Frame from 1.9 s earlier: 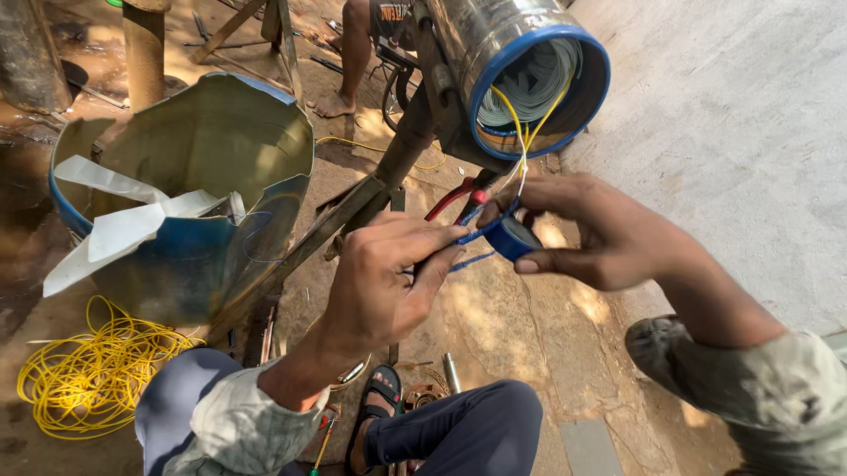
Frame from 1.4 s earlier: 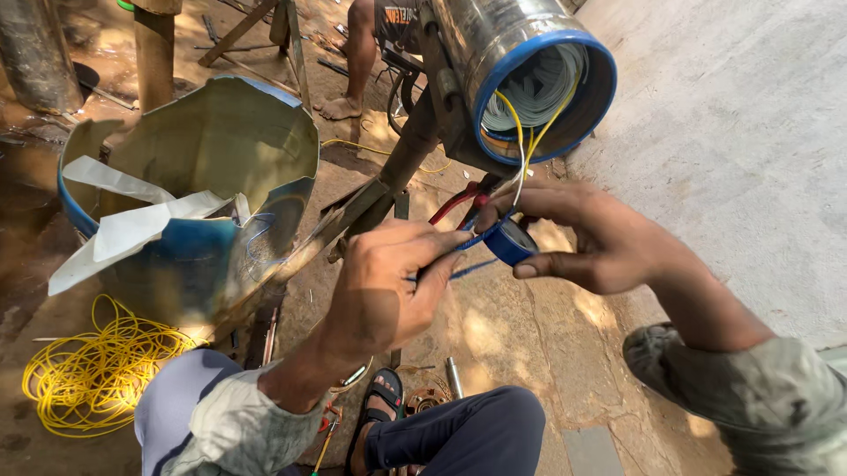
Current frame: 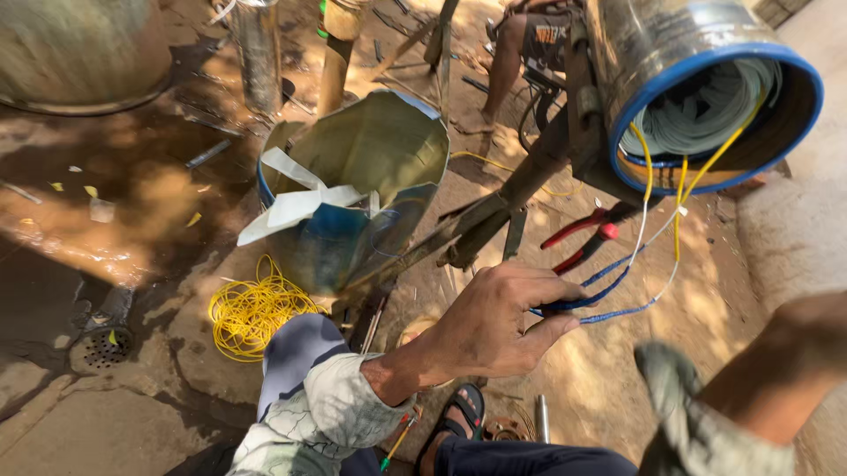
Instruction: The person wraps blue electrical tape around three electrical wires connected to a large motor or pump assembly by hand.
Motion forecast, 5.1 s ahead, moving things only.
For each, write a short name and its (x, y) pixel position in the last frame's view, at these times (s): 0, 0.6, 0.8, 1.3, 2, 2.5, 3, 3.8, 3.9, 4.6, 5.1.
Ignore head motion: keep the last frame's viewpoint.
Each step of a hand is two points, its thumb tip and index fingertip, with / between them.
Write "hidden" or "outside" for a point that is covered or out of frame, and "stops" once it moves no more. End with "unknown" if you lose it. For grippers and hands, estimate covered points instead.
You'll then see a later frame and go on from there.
blue electrical tape roll: hidden (622, 374) (693, 318) (780, 301) (581, 250) (599, 242) (623, 302) (589, 233) (612, 243) (635, 260) (633, 258)
three taped wires joined to a black cable: (589, 294) (534, 292) (552, 315) (569, 259) (565, 243) (552, 277) (587, 270) (593, 274) (574, 258) (599, 256) (601, 260)
left hand: (571, 329)/(582, 299) (540, 307)/(546, 297) (573, 336)/(584, 327) (593, 268)/(626, 229) (572, 247)/(585, 230) (590, 285)/(584, 273) (589, 278)/(597, 268) (610, 276)/(614, 270) (599, 267)/(596, 270) (610, 262)/(609, 265) (606, 269)/(611, 259)
right hand: outside/(823, 267) (605, 394)/(615, 381) (669, 340)/(681, 315) (776, 348)/(769, 315) (574, 277)/(579, 261) (611, 243)/(669, 226) (632, 351)/(624, 279) (587, 253)/(593, 213) (610, 245)/(608, 197) (633, 290)/(623, 235) (647, 291)/(631, 226)

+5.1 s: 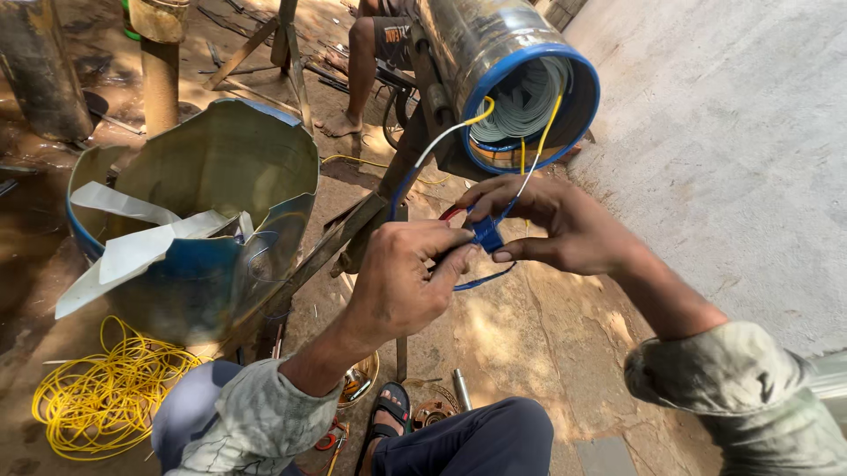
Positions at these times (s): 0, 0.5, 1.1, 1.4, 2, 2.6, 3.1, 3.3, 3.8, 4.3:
blue electrical tape roll: (486, 234) (485, 235) (507, 240) (481, 228) (650, 117) (416, 363) (397, 385) (398, 390) (440, 363) (430, 364)
three taped wires joined to a black cable: (466, 238) (465, 235) (473, 232) (461, 237) (478, 261) (416, 272) stops
left hand: (467, 250)/(470, 239) (473, 242)/(469, 235) (467, 246)/(473, 231) (463, 249)/(473, 232) (464, 267)/(486, 242) (426, 369)/(428, 343) (393, 384)/(385, 382) (390, 378)/(378, 376) (432, 371)/(430, 350) (419, 354)/(416, 346)
right hand: (504, 260)/(477, 205) (496, 253)/(475, 203) (520, 269)/(495, 223) (477, 222)/(473, 199) (661, 150)/(624, 147) (407, 368)/(408, 363) (392, 400)/(396, 387) (393, 411)/(397, 391) (434, 383)/(440, 367) (427, 388)/(432, 371)

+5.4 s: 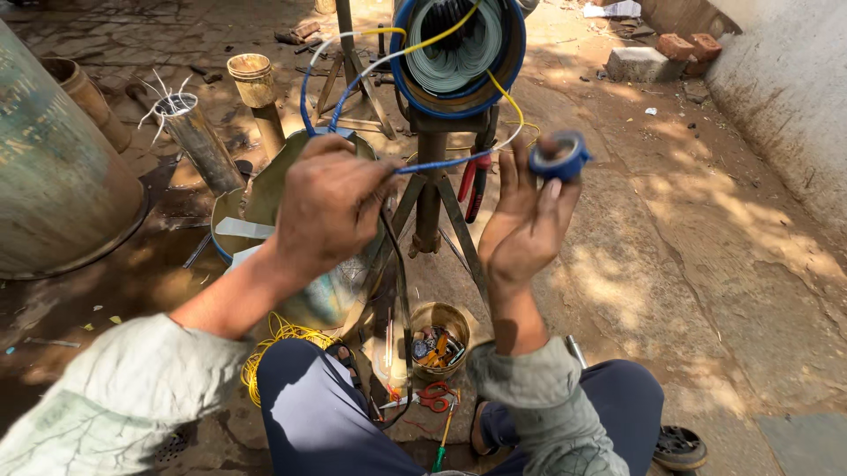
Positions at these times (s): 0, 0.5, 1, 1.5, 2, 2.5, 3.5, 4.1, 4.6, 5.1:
blue electrical tape roll: (559, 155) (425, 216) (424, 214) (457, 277) (460, 253) (450, 233) (438, 228) (437, 211) (436, 208) (434, 215)
three taped wires joined to a black cable: (377, 161) (389, 198) (390, 215) (410, 232) (407, 233) (410, 221) (394, 216) (392, 209) (391, 202) (388, 200)
left hand: (401, 178)/(395, 170) (421, 226)/(417, 201) (427, 248)/(422, 247) (427, 259)/(427, 249) (431, 260)/(430, 254) (433, 254)/(423, 264) (431, 232)/(424, 232) (421, 236)/(414, 242) (419, 234)/(421, 230) (418, 235)/(424, 227)
right hand: (554, 186)/(561, 150) (436, 240)/(427, 228) (444, 207)/(459, 184) (464, 298)/(450, 252) (467, 280)/(454, 241) (453, 262)/(443, 224) (455, 225)/(434, 193) (448, 247)/(441, 209) (443, 243)/(433, 203) (444, 248)/(430, 208)

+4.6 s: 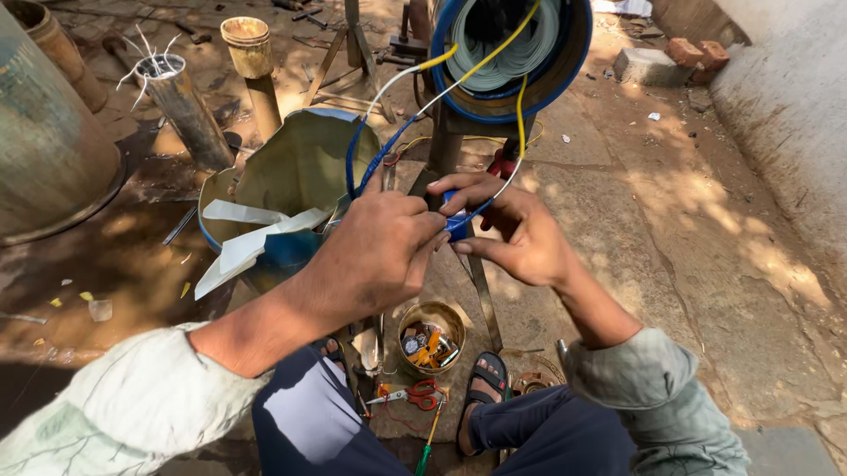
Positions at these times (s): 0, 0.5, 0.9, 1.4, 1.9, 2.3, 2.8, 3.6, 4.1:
blue electrical tape roll: (457, 216) (453, 223) (451, 222) (451, 225) (499, 206) (684, 147) (474, 335) (473, 348) (493, 330)
three taped wires joined to a black cable: (404, 202) (400, 200) (395, 194) (383, 195) (403, 196) (420, 235) (454, 242) stops
left hand: (434, 242)/(436, 238) (433, 243)/(439, 234) (435, 240)/(430, 242) (416, 241)/(434, 231) (451, 246)/(463, 229) (450, 278)/(462, 249) (469, 348)/(467, 331) (462, 355)/(460, 343) (429, 296)/(414, 268)
right hand: (461, 255)/(453, 210) (461, 261)/(450, 215) (455, 191)/(451, 172) (453, 186)/(449, 176) (466, 232)/(512, 201) (673, 155)/(680, 143) (475, 351)/(478, 340) (471, 361)/(469, 347) (494, 340)/(497, 332)

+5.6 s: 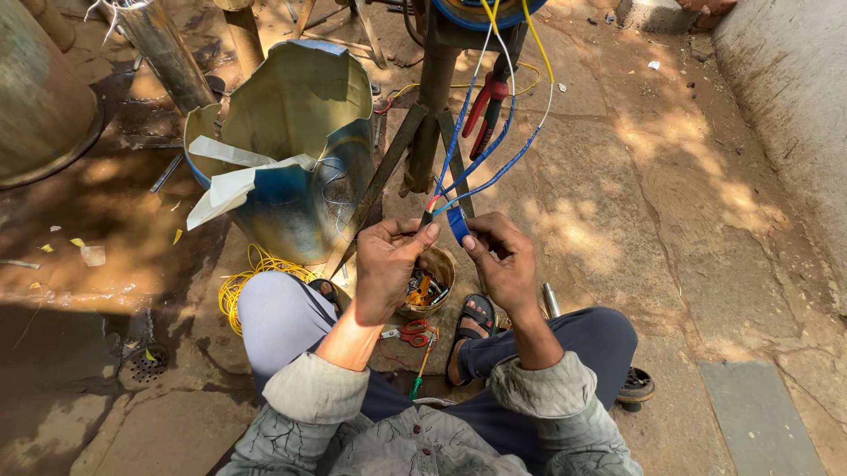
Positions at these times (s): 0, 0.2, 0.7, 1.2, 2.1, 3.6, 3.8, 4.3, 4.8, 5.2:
blue electrical tape roll: (458, 223) (447, 220) (436, 228) (417, 225) (477, 248) (436, 230) (431, 205) (429, 222) (436, 203) (454, 236)
three taped wires joined to a black cable: (453, 189) (458, 196) (449, 193) (461, 201) (471, 213) (463, 199) (465, 199) stops
left hand: (433, 227)/(427, 226) (426, 237)/(445, 253) (428, 239)/(417, 214) (432, 245)/(440, 240) (437, 255)/(450, 266) (439, 246)/(447, 245) (438, 249)/(447, 250) (439, 252)/(445, 239) (449, 248)/(457, 249) (434, 255)/(446, 225)
right hand: (465, 239)/(466, 227) (453, 234)/(456, 220) (440, 240)/(438, 223) (426, 229)/(462, 201) (467, 279)/(457, 228) (448, 252)/(448, 232) (419, 205)/(410, 185) (436, 244)/(432, 213) (425, 219)/(412, 183) (476, 257)/(470, 239)

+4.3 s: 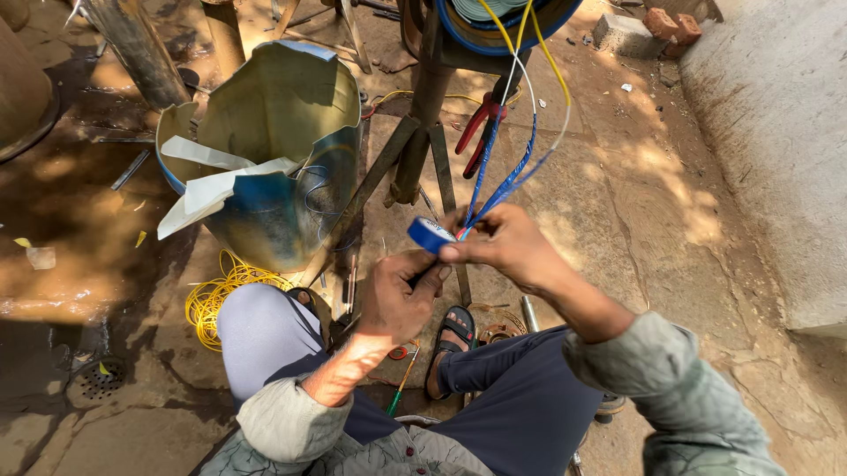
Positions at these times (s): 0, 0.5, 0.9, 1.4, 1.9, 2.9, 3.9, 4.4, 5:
blue electrical tape roll: (431, 237) (445, 219) (456, 252) (474, 245) (449, 211) (432, 204) (433, 193) (473, 211) (461, 191)
three taped wires joined to a black cable: (476, 214) (481, 213) (478, 218) (470, 219) (472, 218) (472, 191) (496, 168) (503, 166) (498, 155)
left hand: (440, 268)/(447, 254) (454, 265)/(461, 265) (439, 272)/(451, 241) (438, 254)/(440, 244) (444, 256)/(443, 249) (447, 234)/(445, 222) (460, 230)/(470, 211) (459, 221)/(470, 206) (465, 205)/(472, 174)
right hand: (439, 260)/(433, 228) (432, 236)/(420, 198) (480, 275)/(471, 255) (486, 264)/(464, 234) (466, 261)/(446, 220) (452, 189)/(432, 159) (462, 205)/(458, 167) (487, 244)/(484, 215) (483, 227)/(476, 183)

